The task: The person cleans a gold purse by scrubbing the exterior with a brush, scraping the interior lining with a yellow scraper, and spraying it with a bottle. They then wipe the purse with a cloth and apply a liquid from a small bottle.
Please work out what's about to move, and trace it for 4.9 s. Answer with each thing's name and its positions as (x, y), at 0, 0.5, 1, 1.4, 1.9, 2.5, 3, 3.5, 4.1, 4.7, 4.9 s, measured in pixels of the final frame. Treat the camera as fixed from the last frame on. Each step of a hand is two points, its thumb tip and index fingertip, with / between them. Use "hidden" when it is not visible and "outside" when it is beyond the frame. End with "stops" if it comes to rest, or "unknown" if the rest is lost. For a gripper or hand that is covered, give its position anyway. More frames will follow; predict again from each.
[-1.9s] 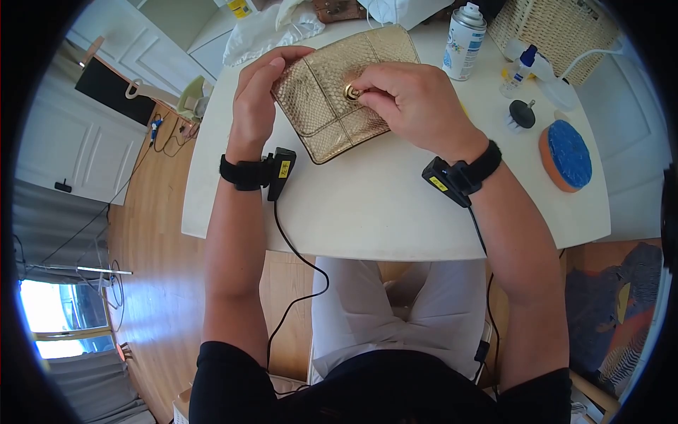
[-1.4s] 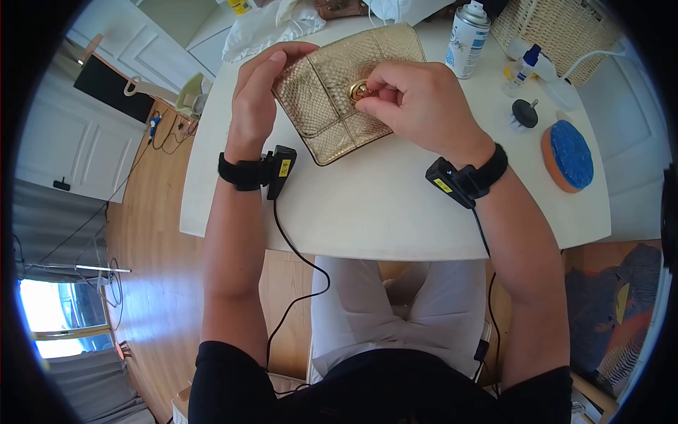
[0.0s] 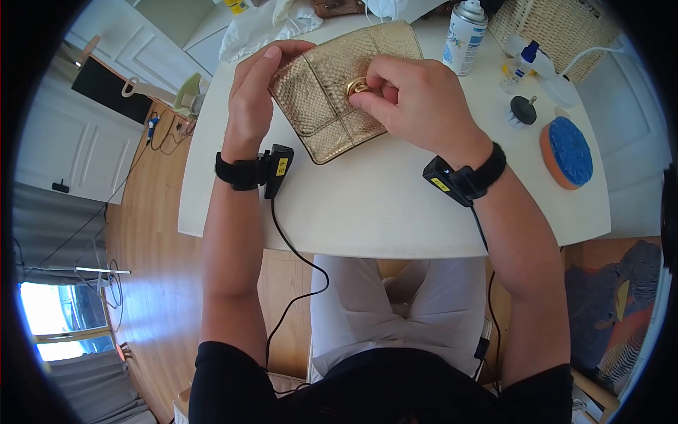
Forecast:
right hand: (358, 100)/(379, 86) (351, 88)/(374, 93) (359, 94)/(385, 103) (364, 84)/(377, 108) (369, 88)/(376, 112) (365, 101)/(377, 89) (365, 96)/(377, 88) (364, 92)/(381, 97) (371, 95)/(360, 82) (365, 94)/(378, 88) (364, 90)/(380, 92)

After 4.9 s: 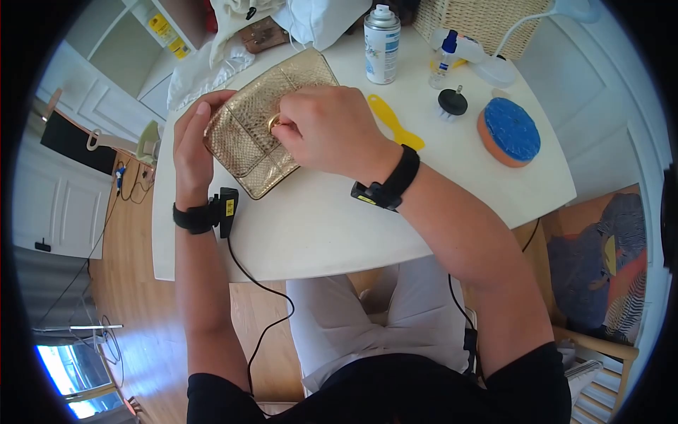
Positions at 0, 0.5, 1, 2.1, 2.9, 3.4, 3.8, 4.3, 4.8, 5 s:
gold snakeskin purse: (268, 122) (268, 123) (265, 125) (264, 126) (263, 125) (262, 126) (269, 124) (263, 113) (285, 127) (285, 129)
right hand: (282, 125)/(297, 123) (287, 130)/(299, 126) (293, 126)/(276, 118) (288, 124)/(285, 119) (280, 127)/(287, 121) (291, 123)/(286, 122) (312, 96)/(300, 95) (297, 124)/(304, 115) (311, 125)/(313, 117) (310, 125)/(311, 118)

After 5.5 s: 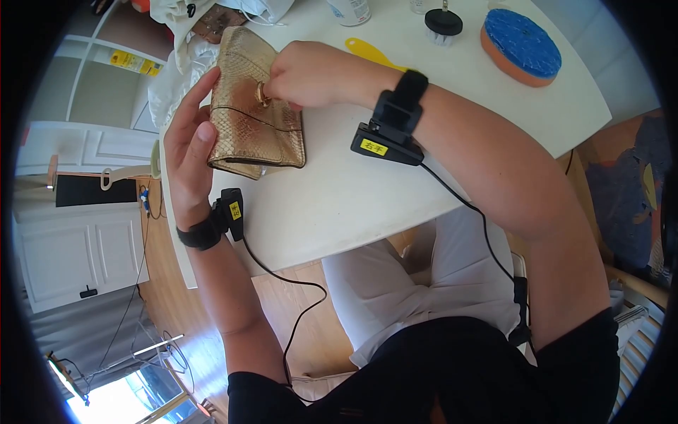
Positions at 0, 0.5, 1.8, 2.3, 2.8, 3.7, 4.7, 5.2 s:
gold snakeskin purse: (252, 106) (247, 113) (246, 135) (251, 129) (249, 129) (257, 120) stops
left hand: (206, 120)/(209, 70) (207, 121)/(213, 72) (195, 129)/(208, 72) (191, 114)/(206, 81) (196, 119)/(228, 71) (202, 110)/(226, 79) (201, 111)/(226, 80) (207, 113)/(226, 77)
right hand: (270, 93)/(281, 97) (277, 94)/(282, 87) (265, 95)/(270, 89) (266, 93)/(279, 92) (262, 87)/(279, 98) (271, 84)/(285, 91) stops

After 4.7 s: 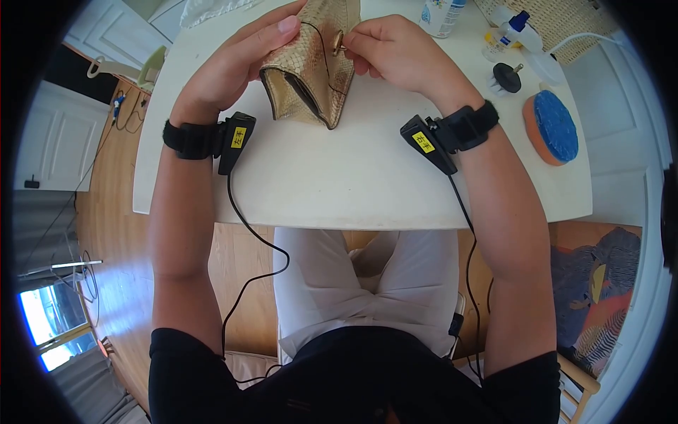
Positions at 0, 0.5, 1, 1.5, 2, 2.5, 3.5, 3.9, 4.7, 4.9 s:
right hand: (345, 43)/(352, 55) (345, 46)/(351, 56) (344, 48)/(354, 60) (345, 48)/(351, 58) (341, 48)/(351, 61) (345, 48)/(353, 49) (354, 51)/(352, 43) (347, 44)/(350, 52) (349, 50)/(354, 48) (359, 39)/(356, 40)

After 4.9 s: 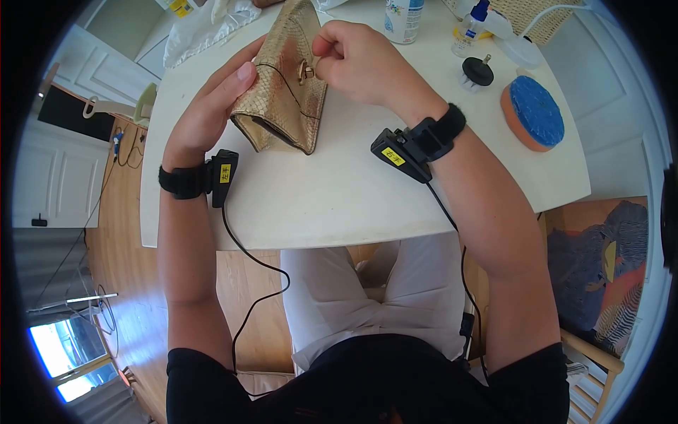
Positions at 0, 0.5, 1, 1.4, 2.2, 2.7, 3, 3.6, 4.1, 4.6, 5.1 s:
right hand: (320, 65)/(319, 65) (301, 65)/(314, 87) (310, 58)/(319, 78) (304, 65)/(312, 82) (312, 75)/(317, 79) (306, 66)/(314, 93) (307, 72)/(315, 85) (308, 79)/(317, 80) (310, 83)/(318, 74) (318, 74)/(320, 67) (308, 65)/(317, 82)

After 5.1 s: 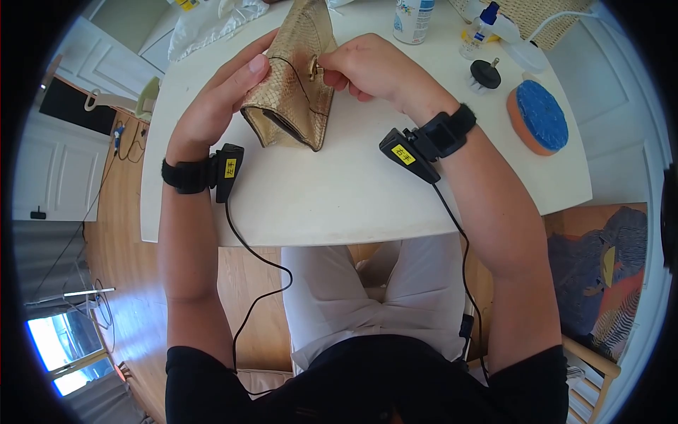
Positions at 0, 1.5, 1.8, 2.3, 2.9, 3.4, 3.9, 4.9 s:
right hand: (319, 61)/(327, 78) (317, 63)/(322, 87) (317, 61)/(321, 84) (323, 76)/(327, 62) (325, 69)/(330, 59) (325, 63)/(324, 49) (329, 73)/(321, 61) (331, 68)/(326, 57)

